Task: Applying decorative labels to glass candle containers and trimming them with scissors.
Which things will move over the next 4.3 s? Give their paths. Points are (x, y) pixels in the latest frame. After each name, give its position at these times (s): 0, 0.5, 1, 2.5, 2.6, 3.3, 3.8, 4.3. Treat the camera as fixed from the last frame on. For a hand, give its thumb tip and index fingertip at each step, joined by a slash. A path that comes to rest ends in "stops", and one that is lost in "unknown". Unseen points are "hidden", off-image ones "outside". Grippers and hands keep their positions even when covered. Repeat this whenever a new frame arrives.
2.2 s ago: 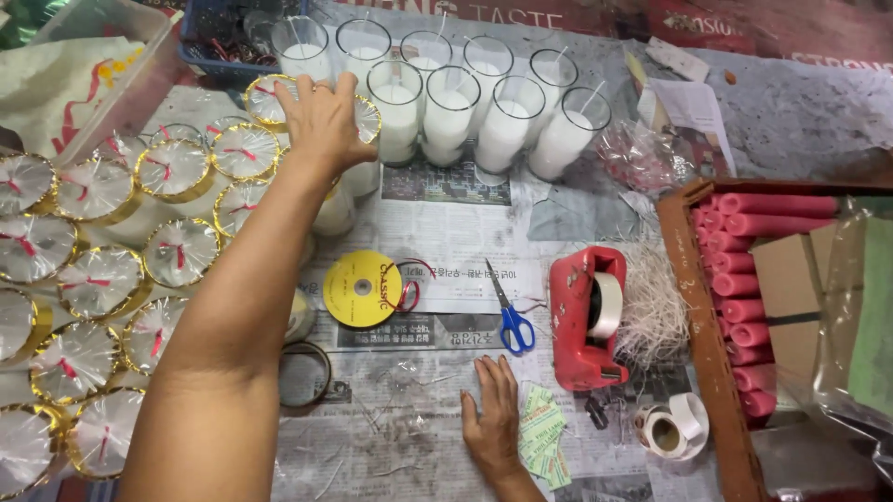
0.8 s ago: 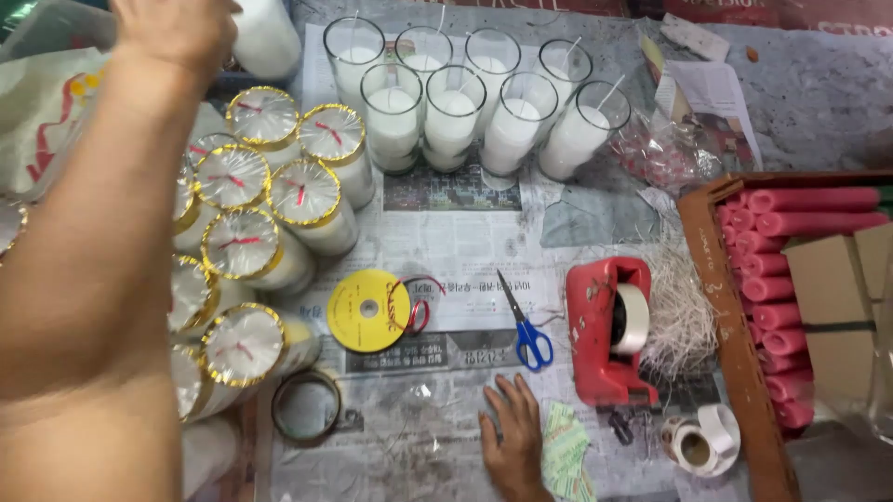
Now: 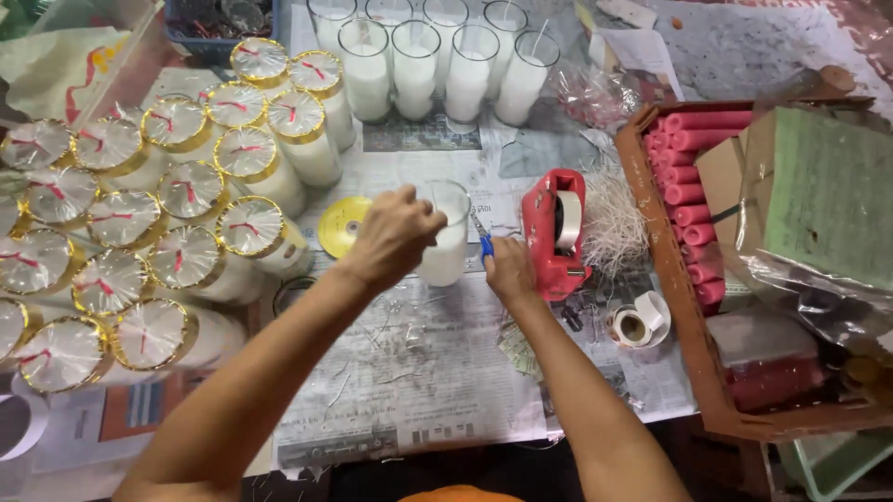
blue-handled scissors: (483, 240) (504, 254) (520, 334) (490, 267) (497, 259) (485, 279) stops
small dark metal tool: (571, 317) (571, 317) (571, 317) (571, 317) (571, 317) (571, 317) (581, 314) (587, 338)
left hand: (434, 242)/(433, 230) (434, 290)/(414, 259) (333, 433)/(338, 433) (463, 229)/(461, 231) (466, 189)/(454, 197) unknown
right hand: (490, 257)/(491, 245) (501, 261)/(512, 242) (522, 338)/(516, 314) (499, 287)/(499, 259) (512, 280)/(508, 257) (498, 297)/(499, 299) (573, 321)/(585, 318) (577, 343)/(581, 333)

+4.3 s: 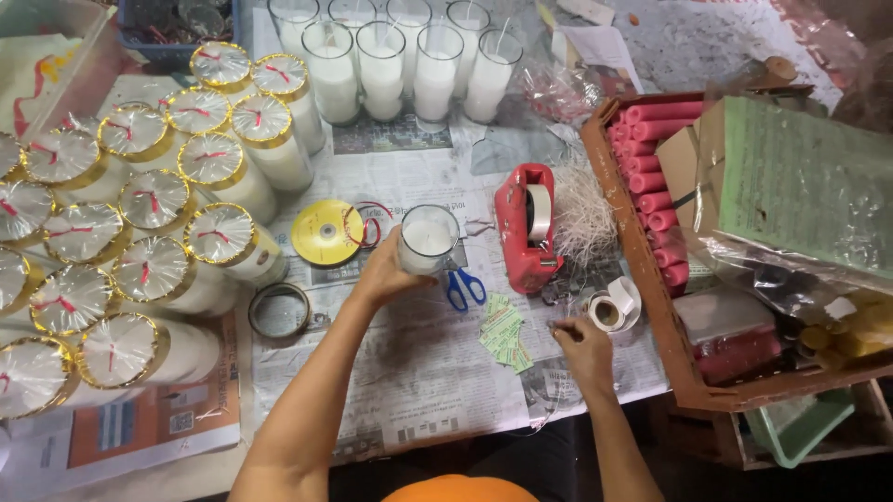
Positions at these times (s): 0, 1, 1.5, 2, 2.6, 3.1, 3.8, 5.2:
white candle in clear glass: (426, 241) (425, 308) (425, 316) (419, 296) (437, 297) (441, 296) (441, 298) (409, 299)
small dark metal tool: (561, 328) (451, 243) (474, 227) (488, 262) (463, 275) (463, 278) (465, 278) (482, 273)
left hand: (440, 283)/(412, 219) (408, 302)/(419, 298) (432, 318)/(421, 287) (429, 322)/(391, 268) (434, 330)/(419, 272) (435, 332)/(424, 272) (433, 333)/(423, 275) (420, 333)/(377, 281)
right hand: (552, 333)/(555, 323) (449, 242)/(450, 250) (474, 230)/(471, 230) (485, 273)/(489, 264) (467, 275)/(468, 282) (473, 275)/(478, 289) (477, 280)/(479, 293) (490, 281)/(483, 275)

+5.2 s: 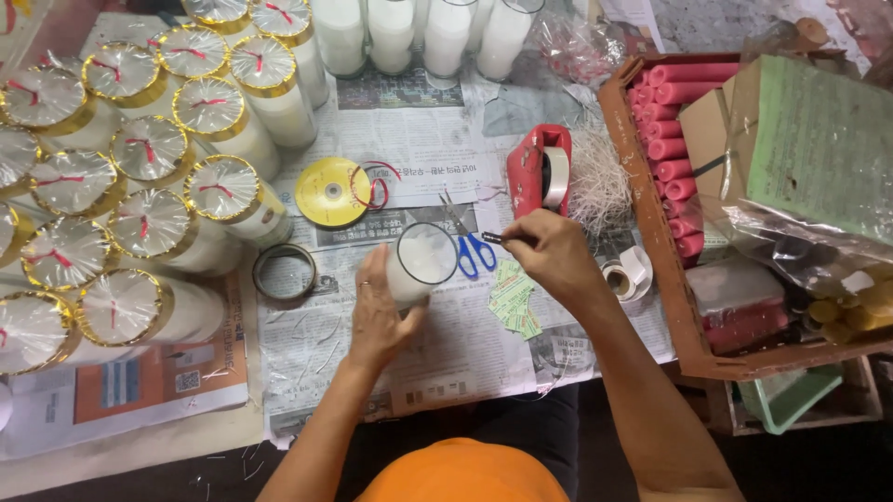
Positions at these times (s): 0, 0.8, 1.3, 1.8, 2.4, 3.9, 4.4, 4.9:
white candle in clear glass: (419, 264) (442, 239) (444, 241) (444, 243) (446, 246) (447, 264) (443, 249) (445, 253)
small dark metal tool: (497, 238) (468, 230) (471, 238) hidden hidden (479, 243) hidden hidden
left hand: (428, 299)/(385, 245) (445, 274)/(434, 206) (446, 275)/(442, 209) (447, 276)/(446, 210) (448, 278)/(447, 213) (444, 294)/(435, 227) (448, 278)/(440, 219) (449, 283)/(443, 221)
right hand: (504, 247)/(498, 240) (475, 225)/(475, 228) (478, 241)/(481, 242) (485, 224)/(490, 239) (489, 236)/(491, 243) (480, 247)/(481, 246) (479, 228)/(482, 242) (488, 237)/(490, 248)

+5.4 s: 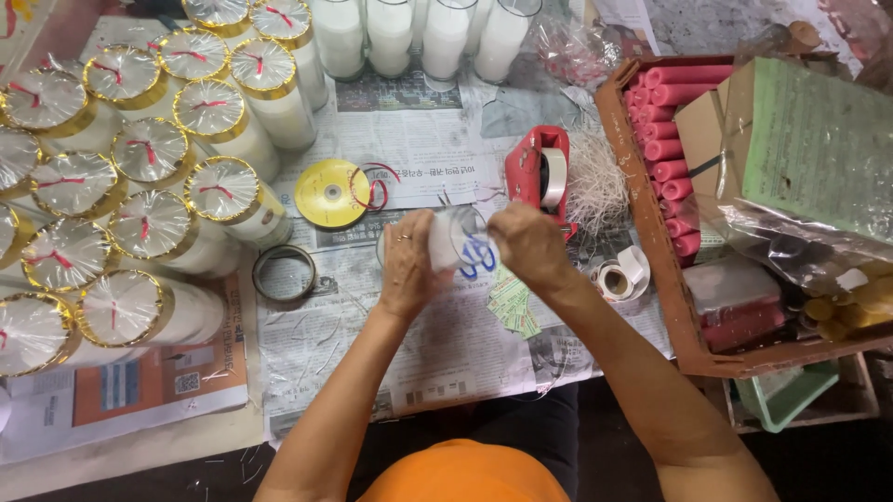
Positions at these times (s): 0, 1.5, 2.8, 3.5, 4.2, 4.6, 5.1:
white candle in clear glass: (444, 240) (441, 252) (444, 248) (449, 258) stops
left hand: (448, 268)/(432, 210) (447, 279)/(440, 221) (449, 278)/(435, 217) (450, 281)/(445, 232) (454, 287)/(443, 229) stops
right hand: (494, 232)/(495, 236) (481, 232)/(480, 243) (481, 230)/(487, 243) (491, 254)/(489, 261) stops

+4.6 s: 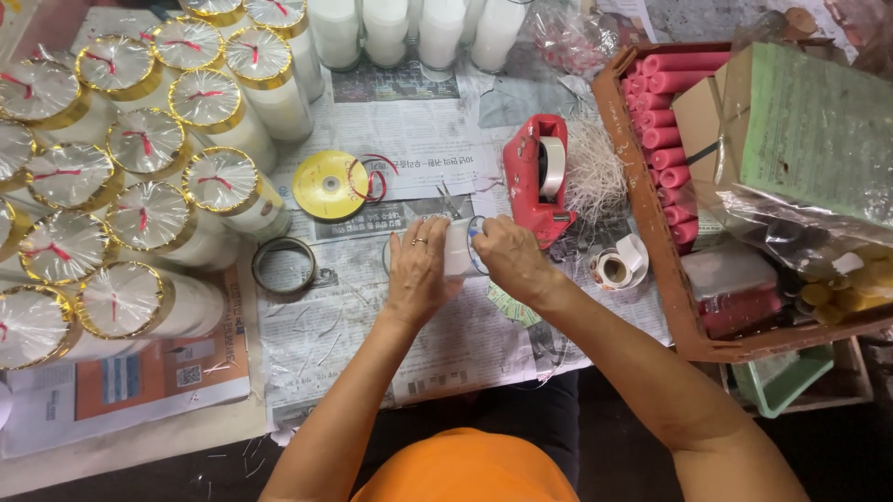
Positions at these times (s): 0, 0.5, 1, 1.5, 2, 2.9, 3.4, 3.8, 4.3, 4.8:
white candle in clear glass: (453, 248) (450, 251) (450, 251) (450, 252) (453, 254) (306, 352) (369, 296) (430, 226) (427, 231) (448, 242)
small dark metal tool: hidden hidden hidden hidden hidden (530, 256) (510, 283) (537, 299) (527, 302) (525, 241)
left hand: (455, 279)/(446, 220) (453, 282)/(442, 222) (453, 284)/(442, 224) (453, 287)/(442, 226) (453, 286)/(445, 228) (272, 358)/(339, 319) (354, 307)/(325, 272) (459, 257)/(404, 204) (454, 266)/(401, 204) (452, 276)/(421, 215)
right hand: (493, 245)/(489, 251) (490, 240)/(488, 245) (489, 258)/(484, 261) (489, 252)/(485, 256) (489, 254)/(492, 259) (531, 262)/(529, 257) (514, 284)/(511, 280) (536, 302)/(535, 298) (529, 304)/(528, 300) (533, 242)/(531, 241)

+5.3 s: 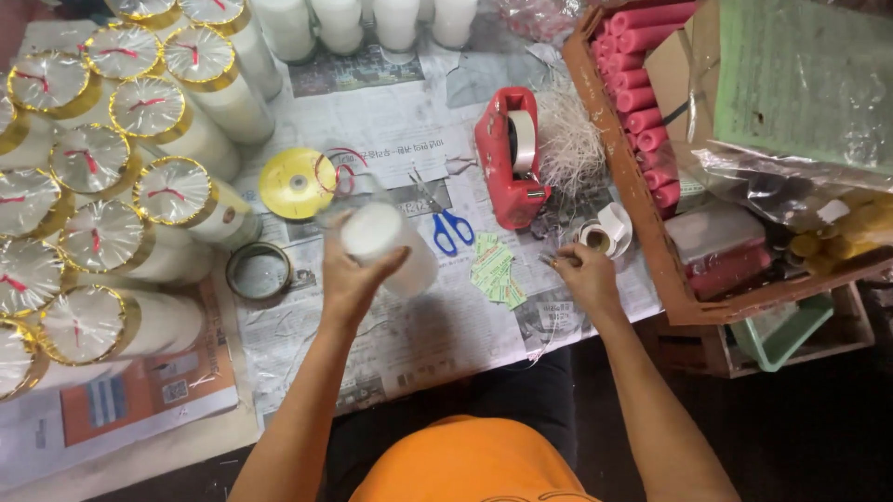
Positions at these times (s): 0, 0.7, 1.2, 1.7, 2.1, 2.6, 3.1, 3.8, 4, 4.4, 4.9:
white candle in clear glass: (382, 240) (408, 230) (405, 220) (397, 231) (395, 219) (399, 217) (385, 222) (385, 225) stops
green paper label: hidden (495, 267) (502, 261) (472, 246) (408, 248) (406, 246) (392, 251) (391, 252) (394, 252) (397, 257) (384, 262)
left hand: (404, 251)/(359, 216) (425, 282)/(368, 223) (437, 258)/(387, 209) (400, 242)/(399, 217) (375, 227)/(394, 205) (416, 247)/(391, 213) (401, 252)/(378, 220) (399, 251)/(375, 222) (403, 253)/(376, 221) (409, 259)/(379, 221) (386, 260)/(386, 229)
right hand: (552, 264)/(553, 255) (502, 263)/(508, 259) (525, 259)/(520, 253) (493, 241)/(491, 239) (431, 241)/(432, 239) (431, 239)/(433, 236) (537, 188)/(539, 189) (497, 239)/(495, 238) (458, 240)/(459, 242) (413, 247)/(433, 251) (432, 257)/(432, 231)

